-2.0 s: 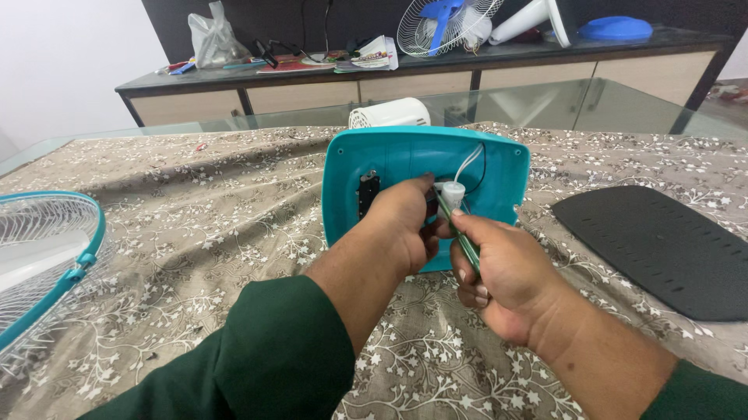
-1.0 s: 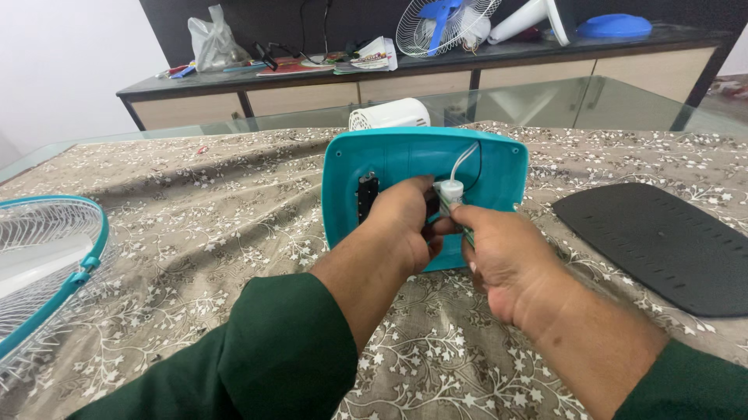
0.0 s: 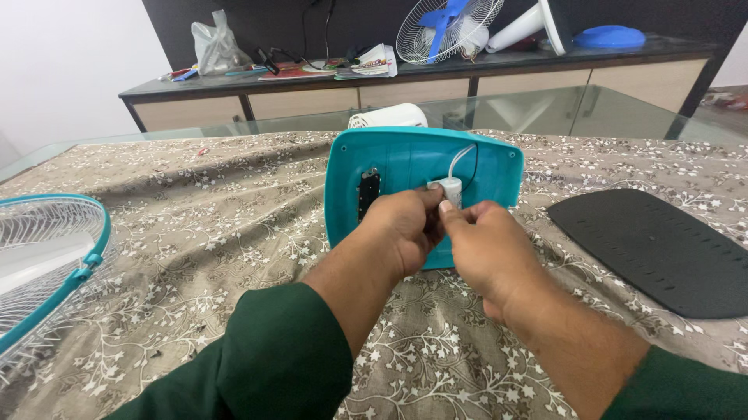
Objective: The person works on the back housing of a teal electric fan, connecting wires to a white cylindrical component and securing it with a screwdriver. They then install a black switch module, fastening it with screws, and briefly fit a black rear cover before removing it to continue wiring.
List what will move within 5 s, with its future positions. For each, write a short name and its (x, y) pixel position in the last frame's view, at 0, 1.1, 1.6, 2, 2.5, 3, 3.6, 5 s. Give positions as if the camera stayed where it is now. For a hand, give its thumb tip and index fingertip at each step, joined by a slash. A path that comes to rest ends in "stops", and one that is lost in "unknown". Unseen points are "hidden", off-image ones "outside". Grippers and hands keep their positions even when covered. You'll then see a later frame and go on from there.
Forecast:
green-handled screwdriver: hidden (447, 213) (452, 228) (446, 222) (449, 227) (448, 226) (487, 242) (500, 163)
left hand: (437, 182)/(446, 188) (425, 172)/(436, 190) (422, 171)/(437, 186) (433, 178)/(441, 189) (434, 182)/(442, 183) (435, 179)/(449, 185) (434, 182)/(441, 189) (427, 187)/(423, 197)
right hand: (449, 210)/(453, 231) (466, 216)/(443, 224) (453, 212)/(447, 220) (467, 224)/(445, 235) (455, 217)/(445, 228) (449, 238)/(444, 240) (485, 259)/(475, 261) (442, 186)/(477, 185)

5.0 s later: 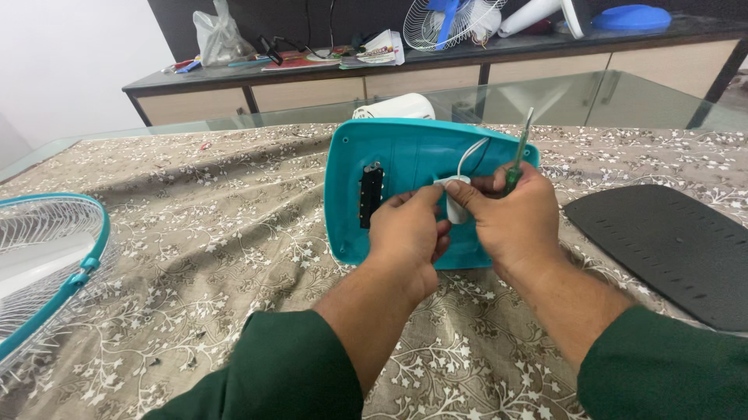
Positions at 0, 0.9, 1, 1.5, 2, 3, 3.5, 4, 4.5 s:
green-handled screwdriver: (518, 161) (511, 159) (511, 159) (512, 155) (511, 159) (509, 162) (521, 191) (538, 203) (542, 217)
white cylindrical capacitor: (457, 201) (456, 188) (457, 189) (455, 186) (456, 187) (459, 187) (466, 216) (455, 222) (436, 206)
left hand: (436, 187)/(432, 196) (443, 177)/(445, 190) (439, 180)/(442, 194) (438, 182)/(447, 199) (439, 180)/(445, 198) (445, 180)/(448, 197) (444, 217)/(456, 229) (434, 224)/(455, 236) (449, 219)/(440, 218)
right hand: (453, 186)/(492, 186) (459, 197)/(494, 191) (459, 195)/(495, 191) (462, 190)/(500, 187) (460, 191)/(499, 190) (457, 195)/(497, 194) (468, 225)/(495, 215) (473, 234)/(505, 217) (493, 250)/(511, 240)

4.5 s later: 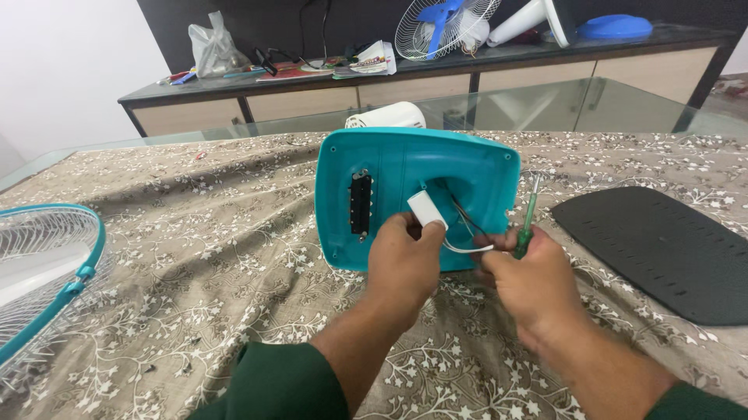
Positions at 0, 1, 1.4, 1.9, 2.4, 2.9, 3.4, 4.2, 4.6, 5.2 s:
green-handled screwdriver: (528, 220) (491, 193) (486, 187) (489, 176) (510, 180) (512, 177) (501, 193) (486, 201) (484, 209) (488, 207)
white cylindrical capacitor: (427, 211) (426, 197) (429, 201) (449, 194) (454, 192) (455, 198) (441, 201) (430, 197) stops
left hand: (439, 224)/(431, 223) (433, 215)/(418, 192) (433, 216)/(421, 196) (431, 225)/(419, 195) (444, 228)/(424, 203) (427, 207)/(412, 209) (418, 209)/(412, 197) (394, 228)/(403, 226) (384, 270)/(392, 267) (390, 228)/(405, 227)
right hand: (483, 254)/(500, 243) (465, 222)/(482, 216) (448, 222)/(463, 205) (448, 203)/(470, 200) (465, 196)/(483, 200) (469, 189)/(487, 198) (456, 198)/(468, 202) (432, 198)/(450, 206) stops

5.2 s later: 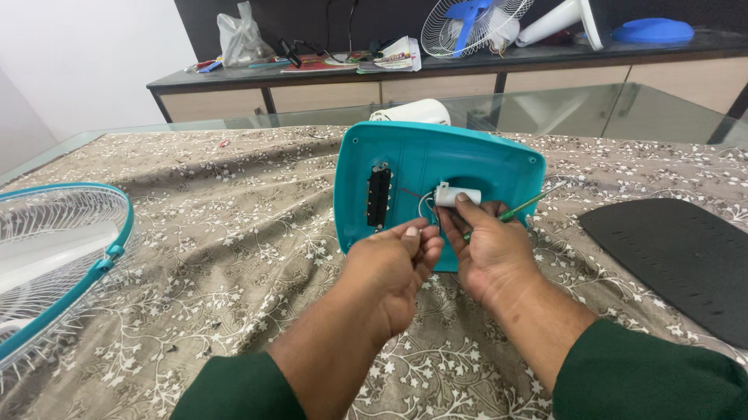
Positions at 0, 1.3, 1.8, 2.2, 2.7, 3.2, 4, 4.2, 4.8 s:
green-handled screwdriver: (515, 210) (519, 208) (524, 202) (472, 217) (473, 218) (467, 221) (455, 216) (457, 235) (449, 216)
left hand: (413, 225)/(428, 225) (451, 187)/(439, 174) (450, 189)/(447, 180) (451, 194)/(448, 180) (451, 194)/(447, 179) (450, 195)/(446, 180) (445, 196)/(445, 181) stops
right hand: (461, 197)/(477, 205) (464, 195)/(471, 198) (481, 200)/(479, 212) (476, 228)/(474, 224) (479, 227)/(478, 224) (477, 219)/(470, 228) (455, 213)/(456, 225) (459, 215)/(450, 221) (454, 207)/(448, 217)

